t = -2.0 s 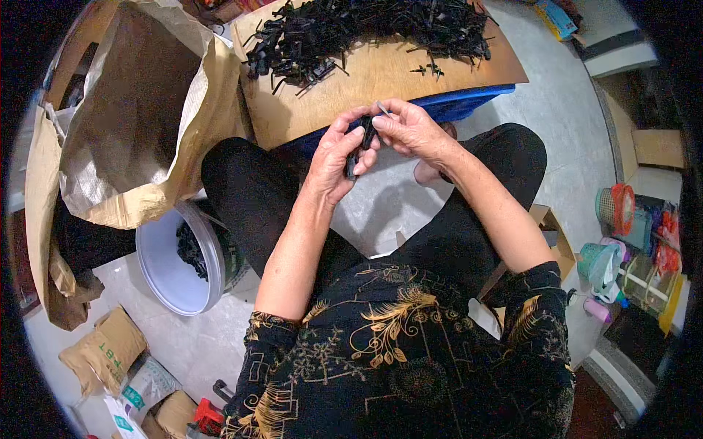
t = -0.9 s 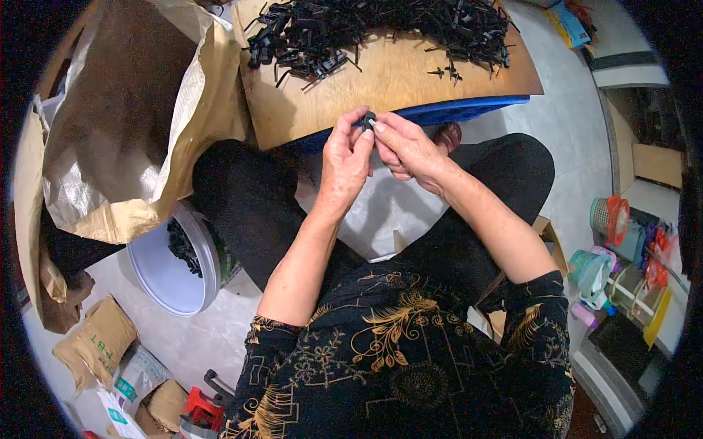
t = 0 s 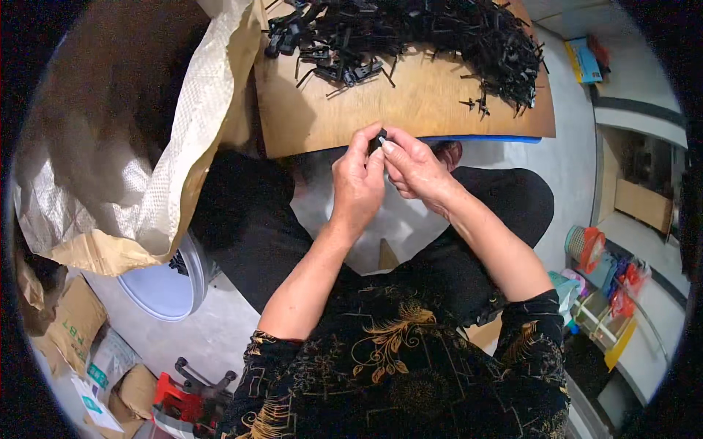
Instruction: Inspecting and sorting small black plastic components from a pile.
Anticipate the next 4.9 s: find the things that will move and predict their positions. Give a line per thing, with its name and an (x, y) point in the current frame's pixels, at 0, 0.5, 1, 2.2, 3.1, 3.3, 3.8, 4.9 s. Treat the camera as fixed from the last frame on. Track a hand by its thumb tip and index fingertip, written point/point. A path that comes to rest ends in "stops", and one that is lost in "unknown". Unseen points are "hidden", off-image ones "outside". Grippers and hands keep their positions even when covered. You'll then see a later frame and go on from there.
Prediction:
small metal blade: (382, 140) hidden hidden hidden hidden hidden hidden (417, 134)
black plastic component: (378, 138) (357, 129) (366, 169) (378, 184) hidden hidden (371, 182) (378, 212)
black plastic component: (364, 72) (364, 72) (364, 76) (380, 142) (387, 150) (383, 149) (370, 136) (408, 164)
left hand: (379, 149)/(376, 125) (362, 133)/(357, 113) (350, 120)/(358, 131) (396, 141)/(374, 118) (399, 158)/(386, 139) (389, 152)/(379, 134) (383, 133)/(365, 112) (408, 169)/(412, 143)
right hand: (386, 142)/(371, 137) (379, 93)/(381, 74) (378, 88)/(382, 79) (405, 158)/(402, 151) (398, 155)/(394, 153) (393, 153)/(391, 152) (404, 139)/(396, 133) (408, 150)/(400, 150)

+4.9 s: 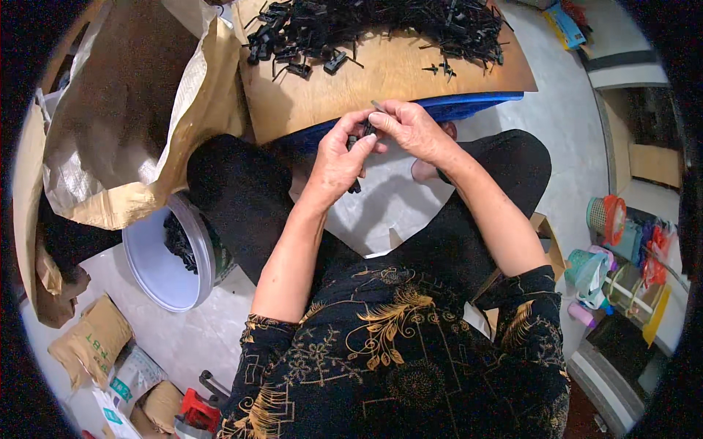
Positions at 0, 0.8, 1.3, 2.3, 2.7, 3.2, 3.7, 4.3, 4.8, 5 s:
small metal blade: (378, 106) (355, 116) (351, 121) (354, 115) (353, 115) (350, 110) (350, 112) (348, 112) (355, 122) (367, 100)
black plastic component: (366, 128) (352, 113) (347, 120) (343, 113) (349, 111) (346, 110) (346, 111) (346, 115) (296, 138) (249, 169)
left hand: (374, 138)/(376, 116) (358, 123)/(352, 106) (352, 126)/(346, 111) (347, 125)/(343, 104) (351, 122)/(350, 103) (350, 121)/(349, 102) (349, 121)/(347, 104) (347, 124)/(344, 107) (305, 147)/(294, 128) (194, 227)/(177, 210)
right hand: (371, 121)/(368, 126) (358, 115)/(350, 116) (352, 120)/(345, 117) (360, 117)/(348, 120) (357, 116)/(347, 122) (353, 111)/(345, 122) (353, 113)/(344, 112) (350, 112)/(342, 115) (349, 126)/(341, 125) (360, 106)/(361, 92)

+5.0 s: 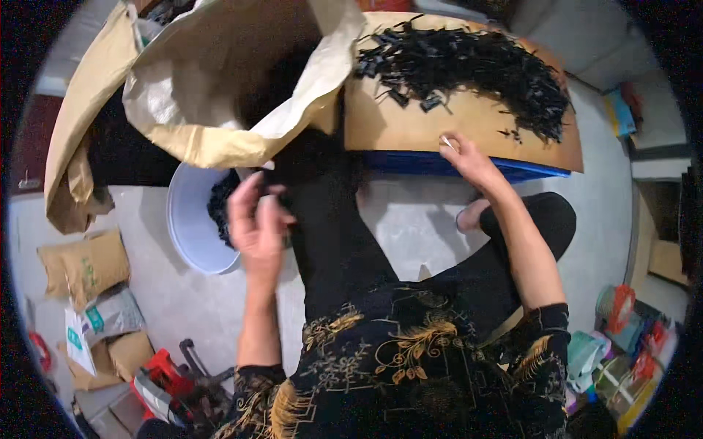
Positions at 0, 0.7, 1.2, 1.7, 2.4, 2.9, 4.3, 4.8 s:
small metal blade: (446, 142) (464, 106) (470, 96) (454, 151) (451, 159) (433, 156) (453, 150) (453, 157)
black plastic component: (337, 166) (210, 204) hidden hidden hidden hidden hidden hidden
black plastic component: (431, 103) (431, 103) (427, 126) (423, 149) (432, 170) (422, 162) (408, 149) (430, 170)
left hand: (272, 197)/(260, 175) (217, 208)/(208, 193) (207, 210)/(189, 205) (421, 186)/(405, 134) (432, 176)/(437, 140) (428, 166)/(424, 148) (415, 150)/(413, 136) (440, 176)/(440, 155)
right hand: (440, 145)/(442, 132) (463, 108)/(469, 109) (466, 105)/(466, 105) (448, 161)/(446, 155) (446, 165)/(438, 160) (439, 158)/(427, 154) (445, 158)/(438, 160) (444, 164)/(442, 168)

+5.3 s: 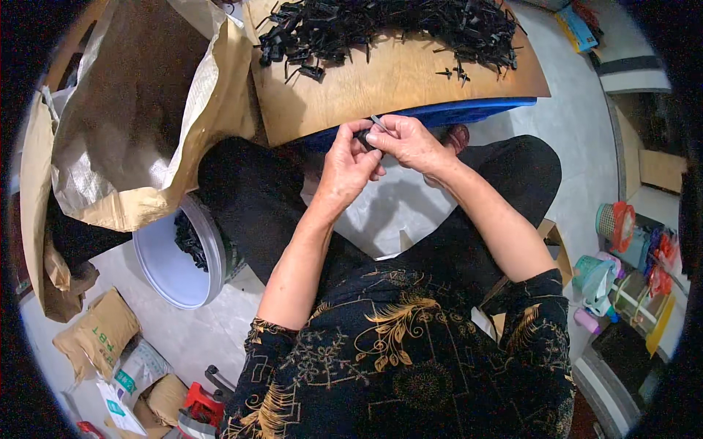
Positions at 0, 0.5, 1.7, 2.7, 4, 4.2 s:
small metal blade: (378, 123) (363, 136) hidden hidden hidden hidden
black plastic component: (366, 138) (354, 137) (327, 135) (356, 175) hidden hidden
black plastic component: (312, 72) (312, 72) (312, 72) (378, 142) (358, 136) (354, 133)
left hand: (379, 151)/(369, 129) (367, 146)/(359, 131) (320, 122)/(323, 124) (360, 131)/(376, 130) (373, 145)/(360, 130) (366, 139)/(353, 125)
right hand: (368, 136)/(371, 143) (367, 137)/(370, 148) (322, 88)/(337, 73) (394, 145)/(374, 128) (371, 139)/(372, 140) (367, 138)/(368, 135)

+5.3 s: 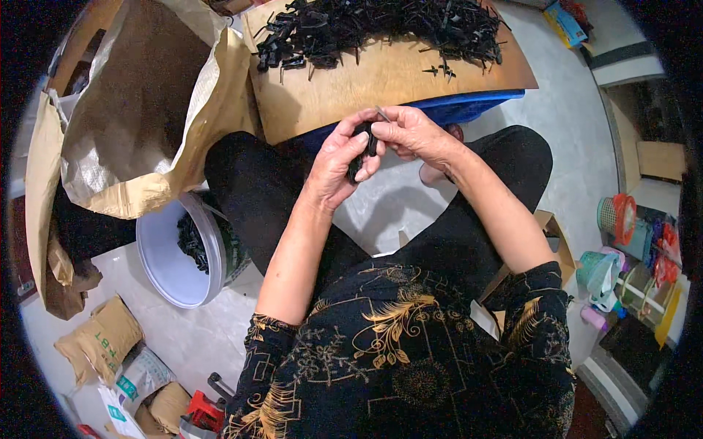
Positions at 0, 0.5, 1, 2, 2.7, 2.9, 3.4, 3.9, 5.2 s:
small metal blade: (383, 113) (366, 119) (359, 122) (378, 101) (450, 55) (445, 54) hidden hidden (491, 58)
black plastic component: (368, 136) (359, 124) (358, 123) hidden hidden hidden hidden hidden hidden
small black plastic piece: hidden hidden hidden hidden (237, 246) (262, 254) (320, 269) (348, 275) hidden
left hand: (366, 135)/(377, 116) (363, 136)/(360, 116) (361, 131)/(356, 115) (244, 213)/(235, 188) (230, 247)/(220, 241) (295, 227)/(294, 220) (315, 219)/(320, 214) (337, 286)/(338, 290) (210, 232)/(196, 228)
right hand: (373, 128)/(369, 132) (369, 119)/(363, 129) (362, 121)/(354, 124) (380, 105)/(372, 105) (450, 56)/(449, 63) (444, 56)/(445, 65) (477, 71)/(475, 76) (467, 62)/(470, 66) (488, 62)/(493, 67)

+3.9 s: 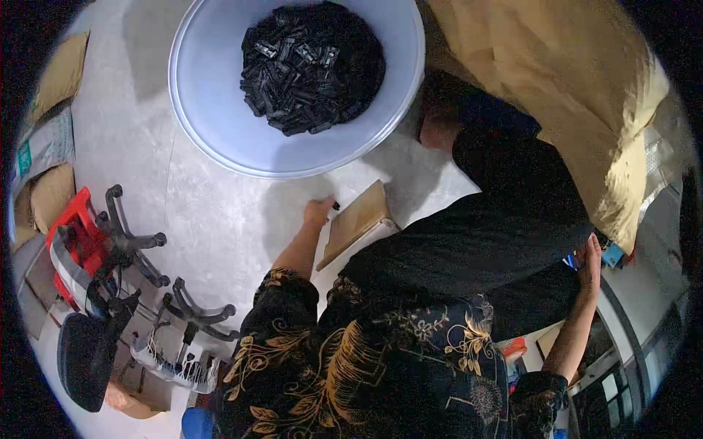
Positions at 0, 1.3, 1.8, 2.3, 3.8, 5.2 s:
black plastic component: hidden hidden hidden hidden (584, 180) (561, 217)
left hand: (318, 206)/(313, 208) (284, 57)/(268, 35) (354, 110)/(366, 77) (331, 121)/(339, 105) (602, 185)/(588, 167) (555, 229)/(560, 214)
right hand: (584, 226)/(581, 228) (586, 236)/(583, 239) (585, 230)/(584, 236) (582, 220)/(575, 221) (583, 190)/(589, 180) (567, 236)/(557, 227)

